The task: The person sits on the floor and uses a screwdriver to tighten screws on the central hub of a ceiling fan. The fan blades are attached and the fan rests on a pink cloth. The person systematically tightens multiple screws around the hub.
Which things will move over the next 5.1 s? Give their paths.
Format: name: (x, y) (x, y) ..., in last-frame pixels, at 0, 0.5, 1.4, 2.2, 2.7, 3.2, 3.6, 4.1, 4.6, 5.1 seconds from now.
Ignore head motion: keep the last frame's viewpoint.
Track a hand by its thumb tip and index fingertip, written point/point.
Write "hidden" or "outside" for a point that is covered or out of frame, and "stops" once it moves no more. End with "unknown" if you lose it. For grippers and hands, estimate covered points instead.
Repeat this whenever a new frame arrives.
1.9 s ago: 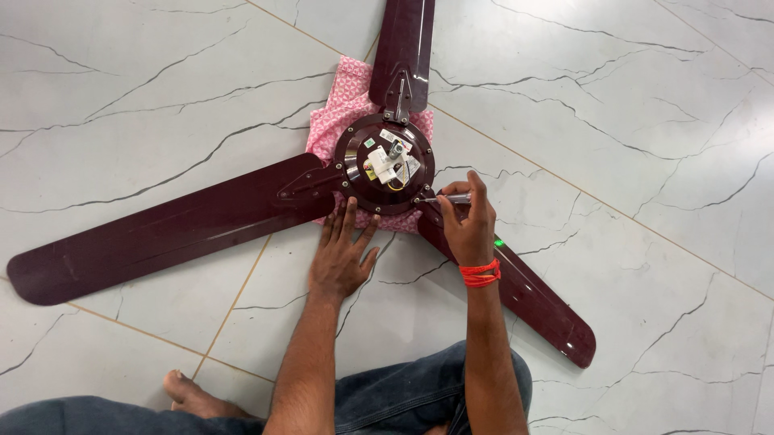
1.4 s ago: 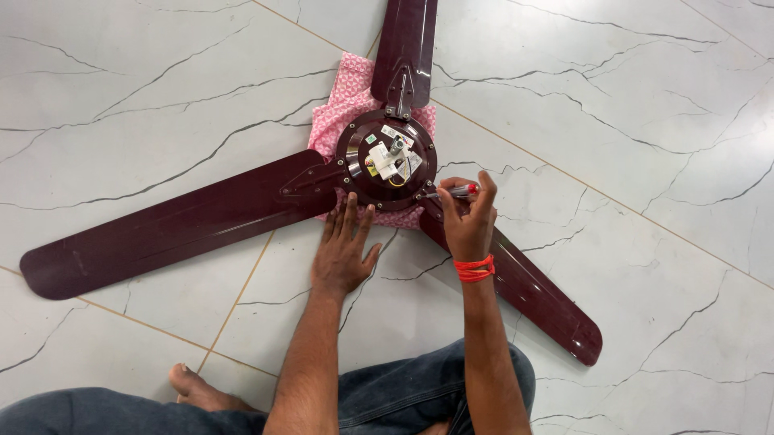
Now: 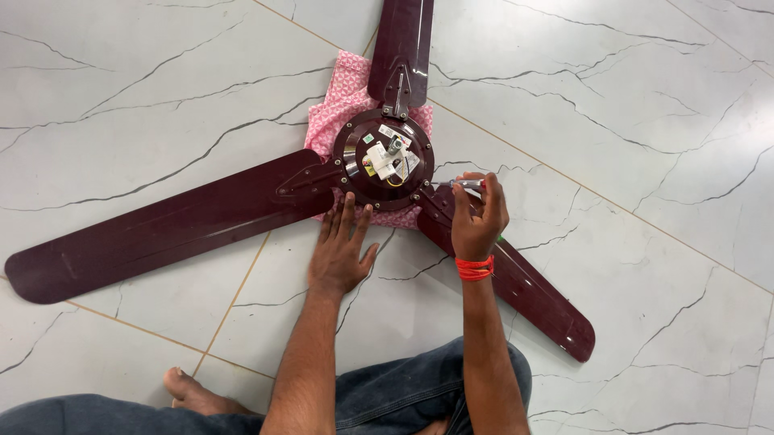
clear screwdriver with red cap: (463, 184) (457, 185) (453, 184) (436, 182) (432, 184) (445, 183) (457, 182) (454, 174) (450, 173) (462, 173)
right hand: (459, 185)/(490, 164) (450, 182)/(465, 170) (448, 183)/(456, 172) (438, 180)/(454, 191) (436, 189)/(444, 191) (431, 185)/(433, 178) (449, 179)/(462, 165) (449, 167)/(469, 149) (444, 173)/(452, 156) (458, 172)/(470, 156)

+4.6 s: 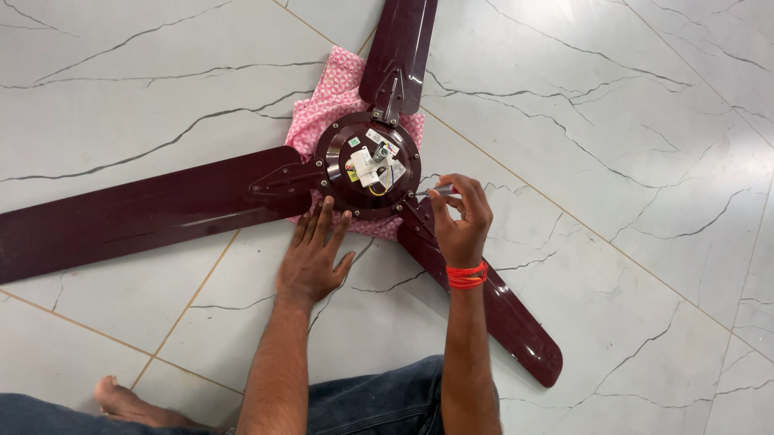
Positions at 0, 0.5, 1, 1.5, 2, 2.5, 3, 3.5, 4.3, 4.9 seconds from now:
right hand: (431, 190)/(442, 174) (446, 190)/(460, 174) (439, 181)/(464, 164) (428, 183)/(467, 164) (430, 183)/(468, 164) (440, 181)/(461, 169) (435, 186)/(453, 164) (437, 185)/(452, 167) (453, 186)/(463, 189) (449, 192)/(458, 192)

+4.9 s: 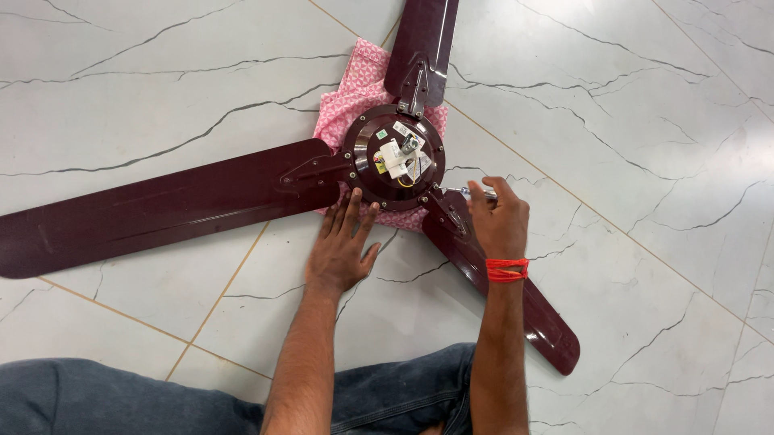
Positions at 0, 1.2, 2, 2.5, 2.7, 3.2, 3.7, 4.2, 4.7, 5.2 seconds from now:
right hand: (471, 185)/(479, 185) (461, 182)/(487, 160) (463, 177)/(484, 159) (464, 181)/(482, 162) (462, 178)/(483, 163) (458, 181)/(483, 161) (466, 179)/(484, 166) (462, 181)/(485, 165) (471, 179)/(492, 163) (469, 182)/(485, 158)

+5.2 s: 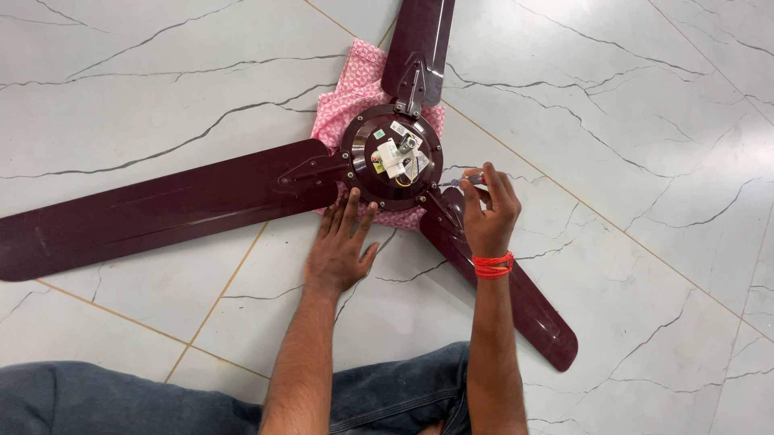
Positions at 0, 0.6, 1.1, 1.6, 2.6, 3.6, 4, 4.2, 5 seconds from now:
clear screwdriver with red cap: (463, 181) (463, 179) (466, 182) (469, 185) (464, 183) (432, 209) (399, 211) (397, 214) (455, 196)
right hand: (465, 180)/(482, 156) (461, 179)/(485, 153) (462, 180)/(484, 155) (460, 180)/(489, 159) (456, 181)/(470, 179) (414, 209)/(441, 221) (397, 214)/(407, 215) (400, 216)/(405, 217) (439, 188)/(446, 191)

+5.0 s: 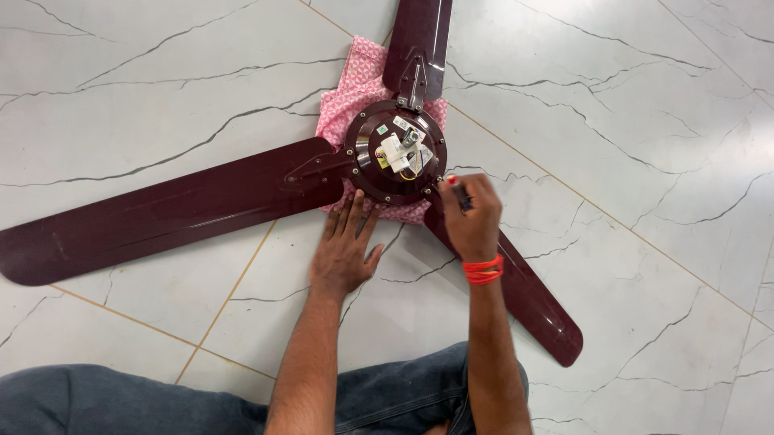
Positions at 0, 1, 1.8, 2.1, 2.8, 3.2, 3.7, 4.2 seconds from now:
clear screwdriver with red cap: (460, 192) (463, 184) (462, 185) (464, 184) (463, 184) (481, 188) (448, 197) (440, 197)
right hand: (443, 184)/(451, 188) (456, 182)/(466, 180) (454, 182)/(467, 175) (460, 185)/(476, 161) (456, 182)/(479, 162) (484, 184)/(510, 160) (421, 201)/(449, 190) (428, 199)/(440, 187)

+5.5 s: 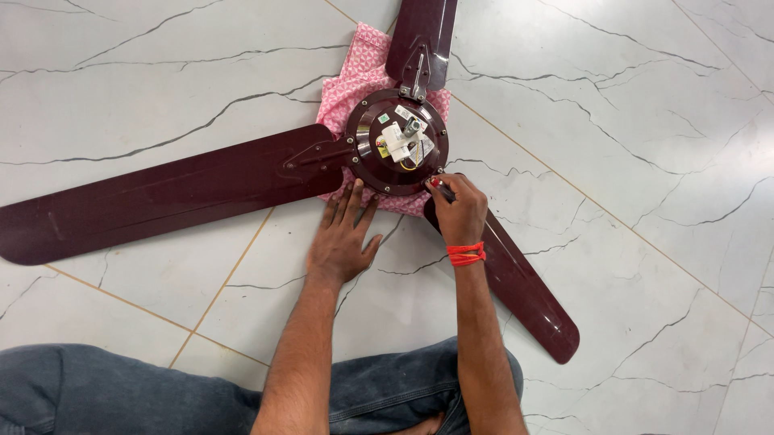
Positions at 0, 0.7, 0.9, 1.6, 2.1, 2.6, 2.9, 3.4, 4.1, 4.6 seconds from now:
clear screwdriver with red cap: (443, 188) (479, 179) (488, 178) (478, 172) (478, 168) (477, 171) (474, 169) (476, 172) (485, 192) (448, 189)
right hand: (429, 183)/(437, 179) (462, 171)/(472, 173) (477, 172)/(484, 174) (473, 173)/(503, 153) (478, 170)/(503, 146) (472, 173)/(495, 152) (473, 174)/(502, 150) (473, 175)/(502, 152) (477, 182)/(480, 179) (427, 195)/(451, 186)

